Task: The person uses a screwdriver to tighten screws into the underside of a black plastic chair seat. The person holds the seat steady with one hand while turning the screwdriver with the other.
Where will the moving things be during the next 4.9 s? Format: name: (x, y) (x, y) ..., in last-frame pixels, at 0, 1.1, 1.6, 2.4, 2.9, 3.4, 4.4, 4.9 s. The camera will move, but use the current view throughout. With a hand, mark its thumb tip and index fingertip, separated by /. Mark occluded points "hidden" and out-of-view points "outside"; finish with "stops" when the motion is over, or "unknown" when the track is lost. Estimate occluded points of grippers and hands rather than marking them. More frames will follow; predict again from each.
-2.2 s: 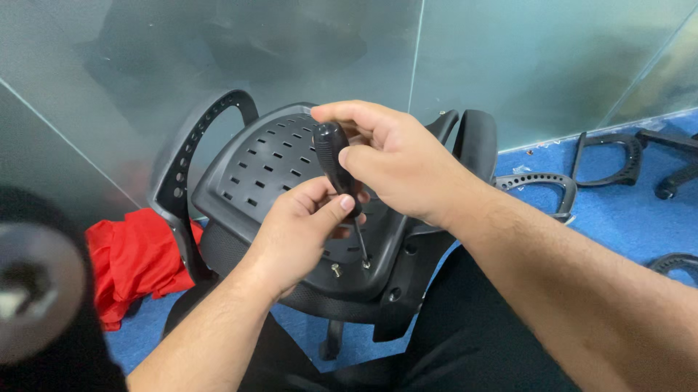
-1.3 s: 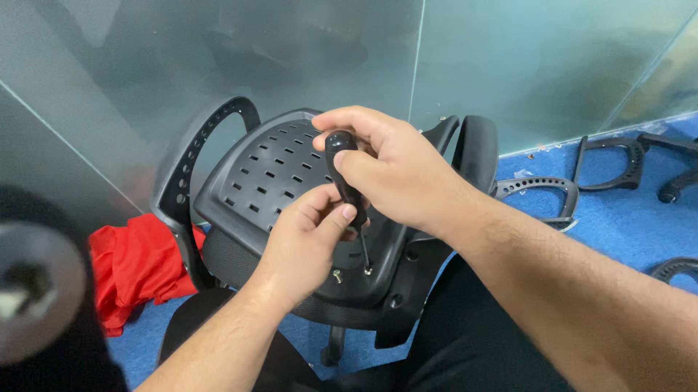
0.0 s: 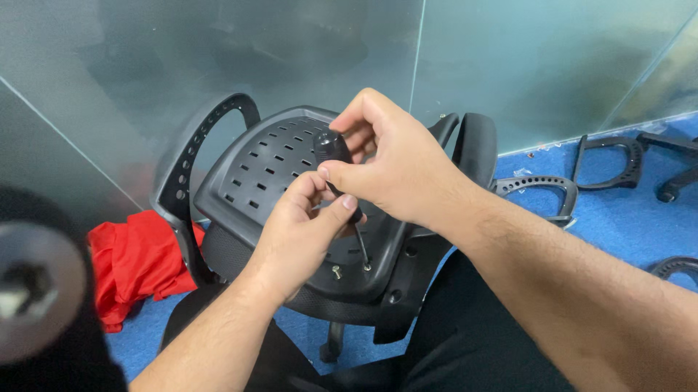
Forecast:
left hand: (350, 197)/(351, 191) (357, 205)/(361, 193) (353, 209)/(358, 190) (352, 200)/(366, 197) (357, 201)/(364, 200) (357, 207)/(355, 197) (338, 207)/(341, 200) (333, 224)/(336, 218)
right hand: (328, 169)/(335, 132) (331, 172)/(345, 139) (334, 168)/(332, 133) (347, 159)/(315, 127) (327, 165)/(325, 128) (329, 180)/(337, 141) (321, 177)/(332, 153) (315, 198)/(327, 176)

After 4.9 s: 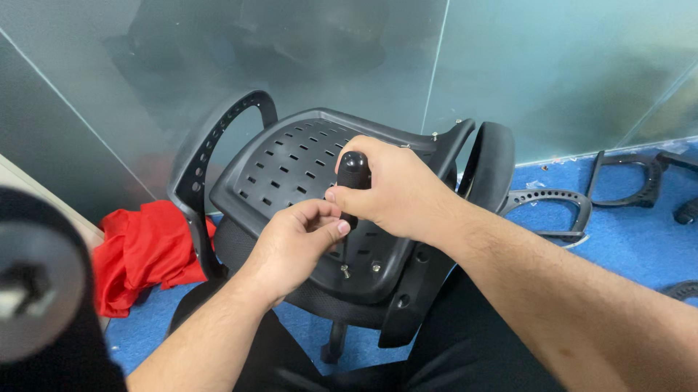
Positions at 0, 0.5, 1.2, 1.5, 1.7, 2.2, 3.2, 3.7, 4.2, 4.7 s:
black-handled screwdriver: (350, 196) (347, 196) (338, 196) (322, 198) (324, 202) (335, 200) stops
left hand: (346, 225)/(350, 220) (343, 226)/(349, 226) (344, 225)/(341, 211) (334, 219)/(337, 223) (336, 216)/(339, 208) (344, 217)/(343, 200) (347, 224)/(349, 208) (335, 200)/(329, 174) (339, 215)/(333, 197) (340, 213)/(341, 206)
right hand: (331, 199)/(343, 177) (327, 199)/(340, 181) (316, 169)/(317, 151) (314, 177)/(281, 139) (309, 192)/(310, 161) (319, 185)/(318, 167) (310, 188)/(305, 164) (313, 181)/(317, 152) (313, 192)/(325, 165) (298, 181)/(299, 155)

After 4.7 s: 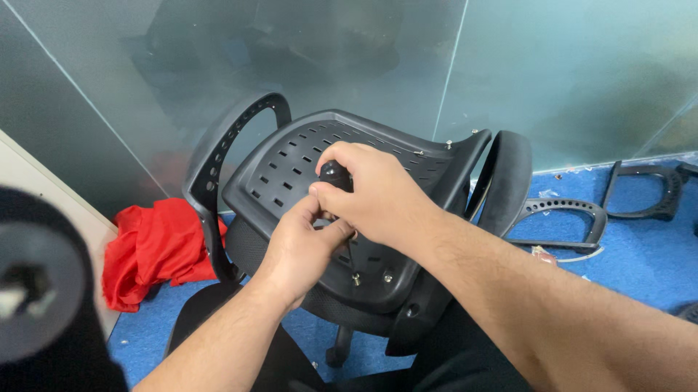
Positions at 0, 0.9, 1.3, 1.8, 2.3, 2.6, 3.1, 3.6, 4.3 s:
left hand: (352, 219)/(353, 212) (350, 217)/(345, 203) (354, 219)/(349, 203) (351, 223)/(348, 210) (352, 226)/(350, 217) (352, 218)/(347, 198) (350, 219)/(346, 209) (354, 218)/(349, 214) (352, 219)/(354, 213)
right hand: (312, 186)/(314, 161) (327, 194)/(323, 160) (331, 197)/(322, 165) (326, 200)/(338, 174) (327, 199)/(334, 176) (334, 192)/(326, 160) (326, 192)/(337, 169) (326, 192)/(345, 172) (337, 199)/(324, 171)

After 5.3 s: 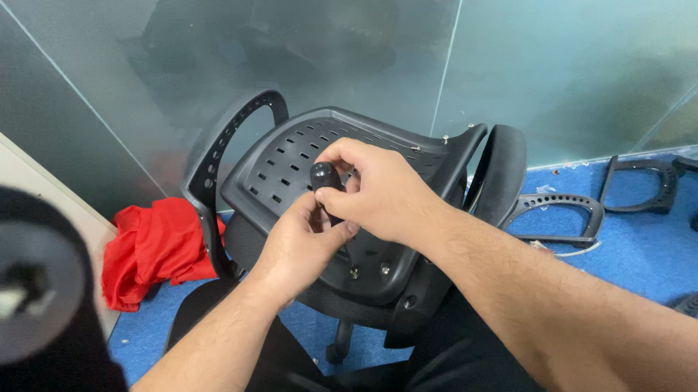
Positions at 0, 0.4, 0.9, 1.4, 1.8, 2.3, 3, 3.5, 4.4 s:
left hand: (353, 228)/(341, 219) (350, 218)/(348, 208) (347, 222)/(342, 204) (349, 219)/(343, 200) (342, 217)/(336, 203) (345, 217)/(347, 212) (348, 218)/(341, 203) (352, 216)/(349, 202) (342, 224)/(335, 198)
right hand: (326, 197)/(323, 172) (326, 192)/(323, 174) (328, 192)/(332, 170) (326, 194)/(323, 165) (337, 190)/(321, 163) (324, 188)/(309, 173) (326, 197)/(339, 175) (324, 198)/(338, 172) (335, 189)/(333, 161)

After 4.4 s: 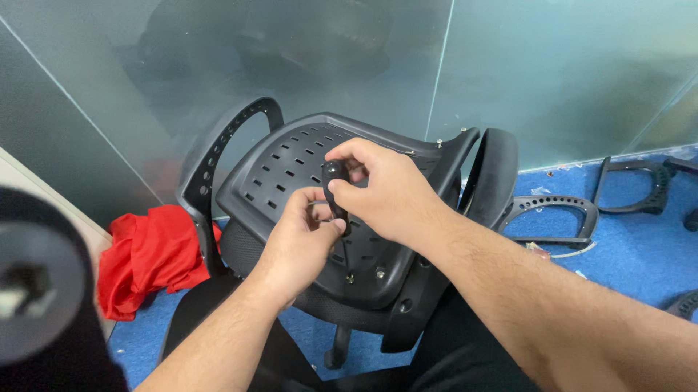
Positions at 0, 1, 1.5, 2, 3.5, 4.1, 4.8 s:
left hand: (340, 224)/(333, 197) (348, 219)/(345, 202) (349, 220)/(346, 201) (356, 221)/(350, 207) (349, 214)/(354, 210) (345, 212)/(349, 216) (343, 212)/(353, 217)
right hand: (333, 188)/(330, 160) (336, 197)/(324, 171) (326, 196)/(325, 175) (332, 191)/(340, 169) (326, 195)/(344, 184) (316, 188)/(319, 184) (332, 191)/(318, 163)

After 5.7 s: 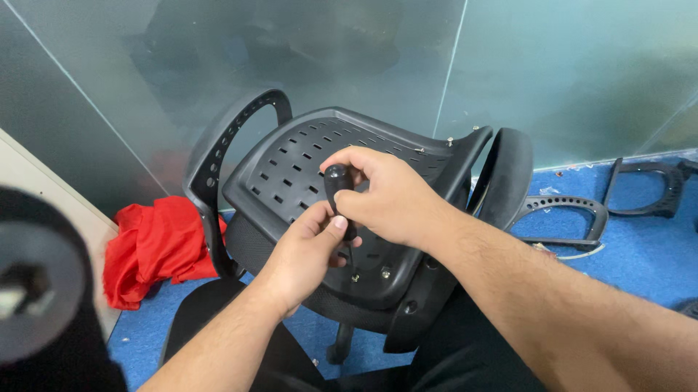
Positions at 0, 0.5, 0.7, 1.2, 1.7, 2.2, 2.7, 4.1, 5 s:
left hand: (345, 217)/(356, 222) (351, 221)/(349, 217) (350, 212)/(344, 208) (350, 219)/(348, 209) (347, 217)/(349, 213) (352, 222)/(355, 216) (354, 219)/(359, 219) (359, 224)/(355, 215) (354, 220)/(361, 223)
right hand: (341, 199)/(326, 171) (331, 196)/(323, 177) (334, 202)/(331, 182) (330, 202)/(326, 167) (333, 202)/(329, 169) (333, 195)/(334, 160) (330, 196)/(325, 156) (328, 195)/(339, 177) (342, 192)/(330, 169)

